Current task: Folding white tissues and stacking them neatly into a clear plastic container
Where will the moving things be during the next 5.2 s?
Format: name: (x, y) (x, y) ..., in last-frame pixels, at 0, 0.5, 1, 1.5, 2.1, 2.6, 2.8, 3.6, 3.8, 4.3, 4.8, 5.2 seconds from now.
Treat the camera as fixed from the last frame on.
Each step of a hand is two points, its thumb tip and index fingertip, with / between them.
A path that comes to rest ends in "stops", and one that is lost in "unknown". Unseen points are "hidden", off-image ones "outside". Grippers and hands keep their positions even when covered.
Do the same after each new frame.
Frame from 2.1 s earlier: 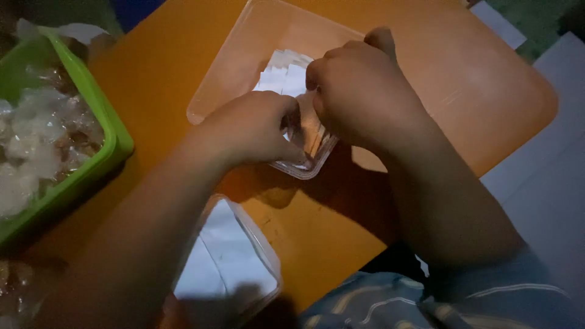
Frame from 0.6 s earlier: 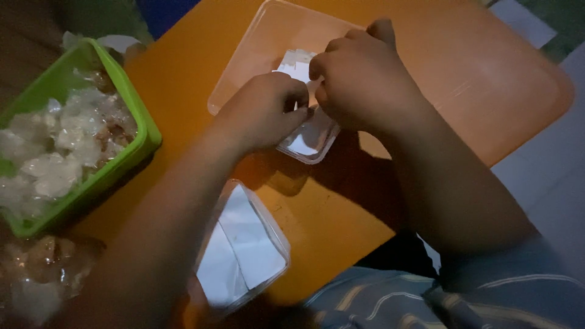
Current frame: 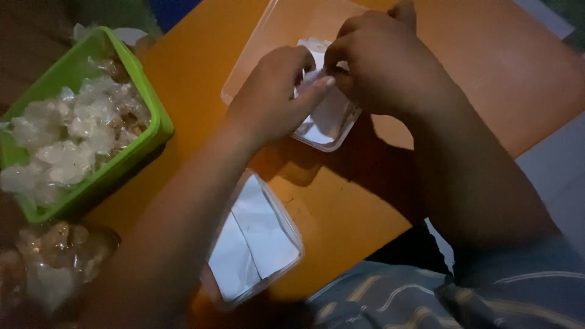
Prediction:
white tissue: (315, 91) (310, 75) (292, 39) (230, 127) (176, 254) (195, 214) (202, 222) (201, 231) (198, 229) (176, 240) (168, 240) (168, 240)
left hand: (328, 81)/(310, 81) (303, 61)/(295, 49) (273, 40)/(253, 26) (198, 148)/(180, 165) (161, 250)/(168, 245) (165, 241)/(166, 229) (174, 262)/(167, 241) (166, 258)/(181, 252) (163, 256)/(171, 253) (146, 266)/(160, 256) (147, 263)/(158, 251) (149, 262)/(161, 249)
right hand: (338, 74)/(337, 77) (328, 55)/(327, 58) (306, 49)/(318, 28) (288, 90)/(284, 64) (187, 221)/(156, 204) (216, 203)/(202, 167) (225, 189)/(201, 156) (222, 202)/(201, 182) (230, 194)/(196, 169) (216, 221)/(203, 198) (221, 283)/(195, 234) (208, 257)/(194, 246)

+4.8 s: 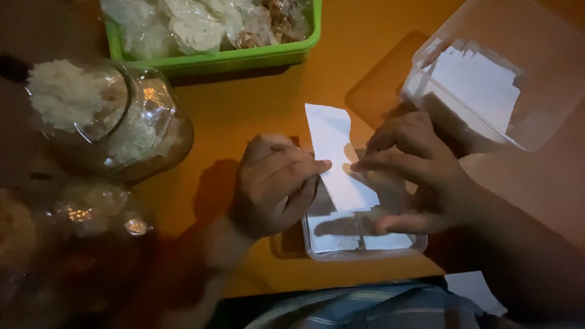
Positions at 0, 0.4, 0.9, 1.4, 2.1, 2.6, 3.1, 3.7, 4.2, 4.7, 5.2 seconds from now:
white tissue: (339, 159) (337, 160) (348, 175) (344, 195) (335, 199) stops
left hand: (315, 171)/(325, 165) (320, 170)/(329, 165) (319, 170)/(330, 161) (315, 167)/(314, 165) (323, 182)/(318, 163) (329, 186)/(326, 160) (329, 189)/(329, 159) (330, 215)/(320, 188) (335, 218)/(317, 192) (326, 212)/(309, 194) (327, 209)/(306, 191)
right hand: (378, 230)/(356, 168) (359, 197)/(360, 179) (360, 214)/(355, 204) (354, 236)/(344, 228) (355, 242)/(335, 225) (355, 247)/(334, 226) (374, 242)/(341, 237) (372, 233)/(346, 222) (377, 231)/(353, 207) (385, 243)/(337, 222) (374, 243)/(336, 221)

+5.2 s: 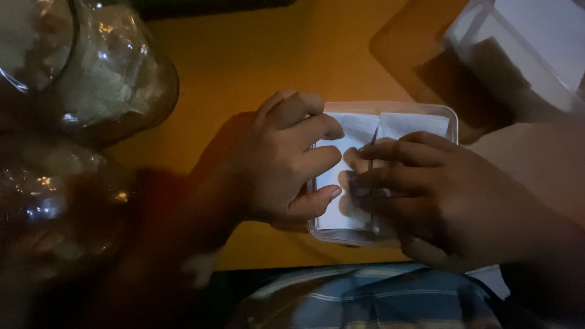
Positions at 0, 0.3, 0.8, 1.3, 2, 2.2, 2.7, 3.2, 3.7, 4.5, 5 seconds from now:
white tissue: hidden hidden hidden hidden hidden hidden hidden (531, 76) (522, 72) (568, 28) outside
small clear plastic container: (381, 173) (375, 175) (369, 173) stops
left hand: (338, 187)/(312, 162) (337, 186)/(315, 165) (339, 176)/(351, 123) (313, 163)/(322, 104) (228, 118)/(238, 104) (269, 122)/(291, 115) (583, 38)/outside (529, 91)/(474, 94) (511, 78)/(482, 79) (533, 36)/(524, 35) outside/(583, 44)
right hand: (391, 228)/(347, 199) (397, 238)/(351, 209) (562, 104)/(569, 66) (568, 70)/(536, 43) (521, 99)/(494, 101) (516, 117)/(516, 119) outside (548, 83)/(546, 82) (553, 76)/(545, 71) outside outside

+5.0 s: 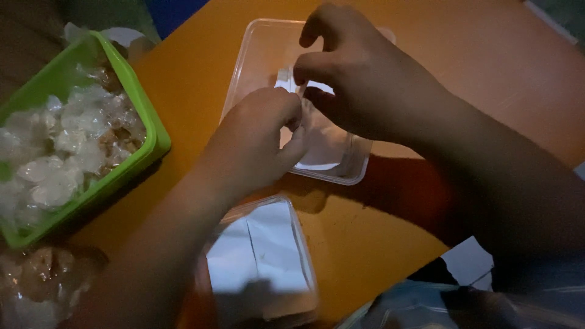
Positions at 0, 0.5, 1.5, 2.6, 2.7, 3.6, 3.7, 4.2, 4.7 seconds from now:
white tissue: (303, 108) (291, 87) (235, 240) (203, 268) (206, 262) (178, 270) (177, 272) (179, 274) (172, 280)
small clear plastic container: (258, 263) (258, 263) (258, 263) (240, 281) (239, 281) (215, 297) stops
left hand: (305, 128)/(294, 132) (285, 95)/(275, 105) (208, 268)/(200, 267) (171, 316)/(179, 308) (168, 322)/(184, 309) (127, 314)/(163, 290) (127, 311)/(162, 291) (118, 312)/(154, 297) (131, 328)/(153, 300)
right hand: (302, 84)/(300, 78) (313, 59)/(324, 62) (276, 195)/(273, 185) (221, 213)/(202, 202) (227, 209)/(218, 201) (227, 249)/(208, 233) (225, 246)/(207, 235) (236, 233)/(219, 233) (226, 243)/(214, 238)

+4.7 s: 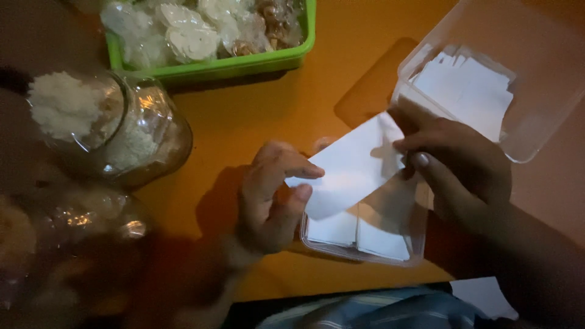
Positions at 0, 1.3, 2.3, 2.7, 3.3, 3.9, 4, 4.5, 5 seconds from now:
white tissue: (348, 167) (344, 183) (343, 187) (338, 187) (338, 198) (335, 199) (335, 199) (330, 205) (330, 207)
left hand: (304, 187)/(317, 176) (337, 207)/(339, 191) (317, 184)/(328, 163) (316, 181)/(325, 162) (327, 190)/(327, 168) (325, 190)/(315, 184) (326, 189)/(331, 164) (309, 203)/(322, 170) (315, 202)/(324, 164)
right hand: (420, 159)/(401, 150) (363, 214)/(361, 200) (362, 228)/(352, 213) (367, 236)/(342, 214) (361, 263)/(340, 222) (362, 287)/(337, 230) (363, 291)/(340, 235) (367, 283)/(345, 236) (368, 274)/(334, 230)

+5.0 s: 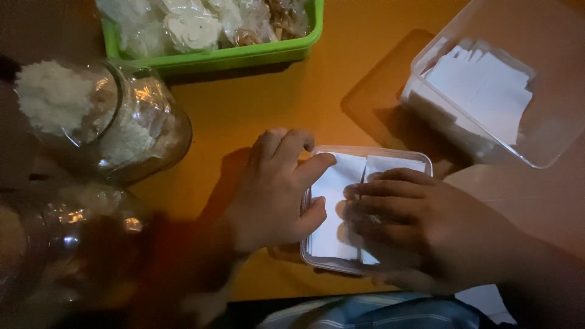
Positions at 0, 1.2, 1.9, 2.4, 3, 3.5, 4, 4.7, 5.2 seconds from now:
white tissue: hidden hidden hidden (457, 88) (467, 81) (489, 70) (538, 126) (416, 207) (402, 210)
left hand: (319, 200)/(329, 162) (365, 189)/(370, 151) (482, 84)/(474, 69) (443, 91)/(431, 82) (454, 71)/(464, 44) (486, 66)/(484, 53) (478, 157)/(475, 152) (388, 199)/(396, 200) (350, 215)/(369, 210)
right hand: (373, 279)/(339, 232) (452, 184)/(455, 156) (514, 92)/(517, 71) (519, 100)/(515, 78) (522, 98)/(520, 77) (528, 90)/(540, 64) (573, 167)/(573, 135) (444, 211)/(447, 207) (424, 223)/(426, 215)

